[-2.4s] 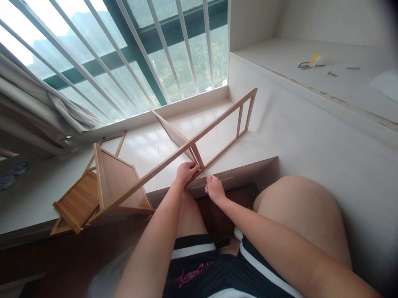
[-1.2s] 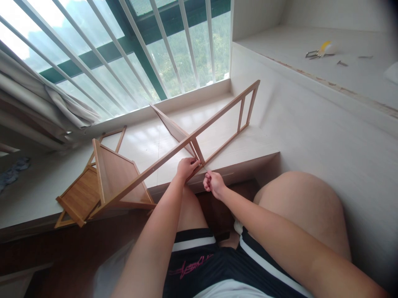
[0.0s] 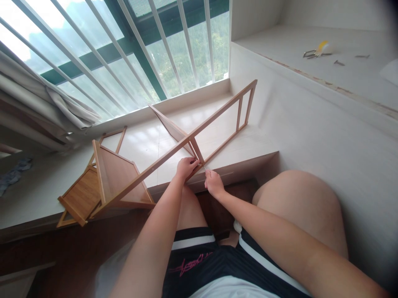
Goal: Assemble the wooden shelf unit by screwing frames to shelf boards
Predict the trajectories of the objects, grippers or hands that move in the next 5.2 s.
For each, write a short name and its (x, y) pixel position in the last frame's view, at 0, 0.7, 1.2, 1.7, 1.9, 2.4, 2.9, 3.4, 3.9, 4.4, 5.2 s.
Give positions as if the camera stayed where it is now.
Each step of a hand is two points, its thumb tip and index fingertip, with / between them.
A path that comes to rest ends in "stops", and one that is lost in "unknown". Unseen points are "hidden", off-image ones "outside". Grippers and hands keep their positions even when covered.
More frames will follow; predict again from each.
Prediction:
wooden side frame with attached shelf boards: (190, 137) (190, 136) (190, 136) (190, 136) (190, 135) (190, 136) (190, 136) (189, 136) (187, 136) (182, 141) (183, 141)
left hand: (199, 161)/(195, 168) (199, 161)/(195, 168) (199, 160)/(195, 168) (199, 161)/(196, 167) (199, 161)/(196, 167) (199, 161)/(196, 167) (199, 161)/(196, 167) (199, 160)/(196, 167) (199, 171)/(200, 167) (195, 173)/(196, 171) (196, 172)/(196, 172)
right hand: (207, 170)/(205, 180) (206, 171)/(206, 179) (207, 169)/(211, 176) (208, 168)/(208, 176) (207, 169)/(206, 178) (208, 169)/(207, 179) (207, 169)/(208, 177) (208, 168)/(214, 174) (207, 169)/(210, 175) (204, 172)/(207, 179) (205, 170)/(204, 180)

